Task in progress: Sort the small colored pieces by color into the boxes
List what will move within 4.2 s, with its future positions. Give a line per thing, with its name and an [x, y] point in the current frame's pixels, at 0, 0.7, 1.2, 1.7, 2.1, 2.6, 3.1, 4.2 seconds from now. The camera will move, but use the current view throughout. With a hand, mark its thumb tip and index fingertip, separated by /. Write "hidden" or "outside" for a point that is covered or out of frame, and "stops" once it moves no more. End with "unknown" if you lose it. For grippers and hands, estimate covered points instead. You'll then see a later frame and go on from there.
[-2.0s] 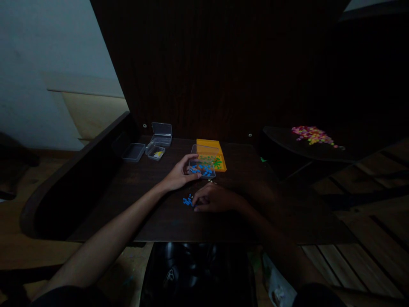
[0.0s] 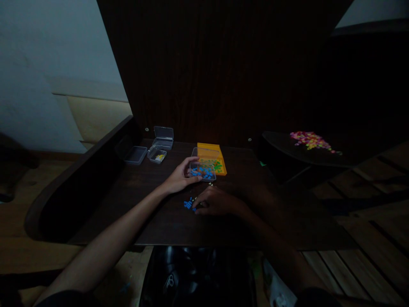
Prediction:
bunch of small blue pieces: hidden [195, 210] [196, 209] [195, 209] [194, 207] [206, 180] hidden hidden
left hand: [202, 179]/[200, 160] [202, 180]/[200, 160] [202, 179]/[200, 160] [202, 179]/[200, 160] [202, 179]/[199, 160] [204, 183]/[202, 163] [209, 188]/[207, 167] [203, 179]/[199, 159]
right hand: [197, 214]/[193, 211] [198, 215]/[194, 210] [198, 215]/[197, 208] [196, 212]/[196, 211] [197, 210]/[197, 207] [206, 182]/[207, 183] [208, 180]/[209, 180] [188, 212]/[192, 205]

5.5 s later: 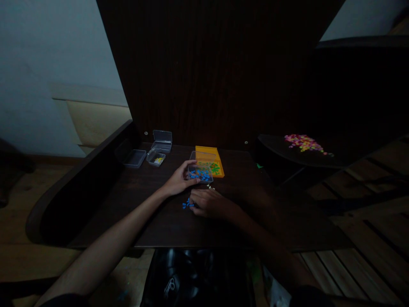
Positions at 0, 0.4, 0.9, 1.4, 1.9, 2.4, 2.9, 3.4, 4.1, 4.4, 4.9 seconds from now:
clear plastic box of blue pieces: [200, 174] [200, 174] [204, 179] stops
bunch of small blue pieces: [191, 205] [197, 198] [200, 181] hidden hidden hidden hidden hidden hidden hidden hidden
left hand: [200, 181]/[198, 163] [201, 181]/[198, 163] [206, 189]/[205, 169] [207, 190]/[206, 171] [207, 189]/[205, 169] [206, 188]/[203, 167] [205, 186]/[202, 165] [205, 186]/[203, 166] [208, 191]/[206, 170] stops
right hand: [193, 209]/[192, 204] [197, 200]/[198, 197] [202, 181]/[202, 178] [206, 177]/[202, 174] [206, 182]/[203, 180] [206, 182]/[203, 179] [206, 181]/[204, 178] [206, 182]/[204, 180] [206, 181]/[200, 179] [204, 181]/[198, 177] [208, 180]/[203, 180]

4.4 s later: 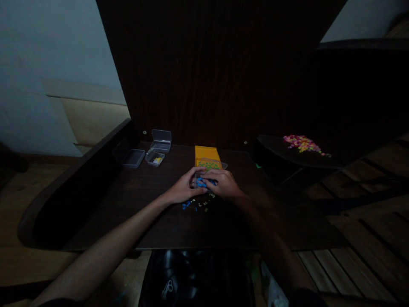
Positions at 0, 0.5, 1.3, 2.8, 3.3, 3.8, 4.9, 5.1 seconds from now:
clear plastic box of blue pieces: [205, 181] [205, 179] [205, 181] [200, 172] stops
left hand: [208, 192]/[207, 171] [207, 190]/[205, 169] [208, 192]/[206, 171] [200, 181]/[197, 162] stops
right hand: [204, 181]/[198, 177] [207, 181]/[203, 180] [206, 182]/[202, 179] [200, 211]/[196, 210] [191, 209]/[189, 207] [190, 209]/[188, 207] [194, 209]/[191, 207] [194, 209]/[192, 208]

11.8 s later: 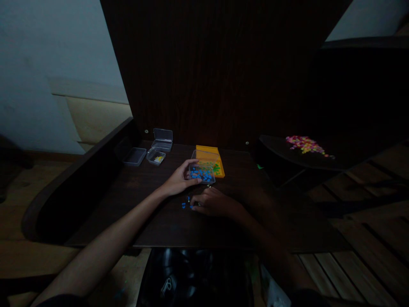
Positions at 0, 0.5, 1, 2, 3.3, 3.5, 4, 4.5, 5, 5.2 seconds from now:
clear plastic box of blue pieces: [203, 173] [202, 174] [204, 179] [205, 180] [204, 178] [204, 178] [204, 178] [204, 178] [207, 181] [206, 181]
left hand: [202, 181]/[199, 162] [201, 181]/[199, 163] [206, 189]/[205, 168] [209, 191]/[206, 170] [206, 186]/[203, 166] [205, 186]/[204, 166] [206, 186]/[203, 166] [206, 187]/[204, 167] [209, 192]/[208, 170] [208, 191]/[208, 170]
right hand: [195, 209]/[193, 207] [195, 210]/[193, 204] [212, 179]/[212, 177] [208, 183]/[207, 178] [215, 179]/[208, 175] [216, 178]/[208, 173] [215, 179]/[206, 174] [213, 179]/[205, 173] [209, 182]/[201, 175] [210, 181]/[202, 175]

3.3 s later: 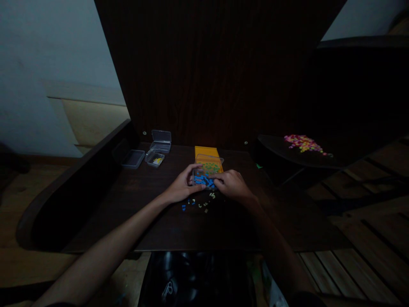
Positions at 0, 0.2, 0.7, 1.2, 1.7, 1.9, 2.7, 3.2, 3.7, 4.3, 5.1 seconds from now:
right hand: [215, 180]/[208, 176] [216, 179]/[208, 174] [214, 180]/[206, 175] [213, 180]/[205, 174] [209, 183]/[201, 177] [210, 182]/[202, 176] [219, 181]/[210, 178] [219, 180]/[210, 176] [218, 180]/[209, 176] [212, 184]/[202, 182] [212, 184]/[202, 180]

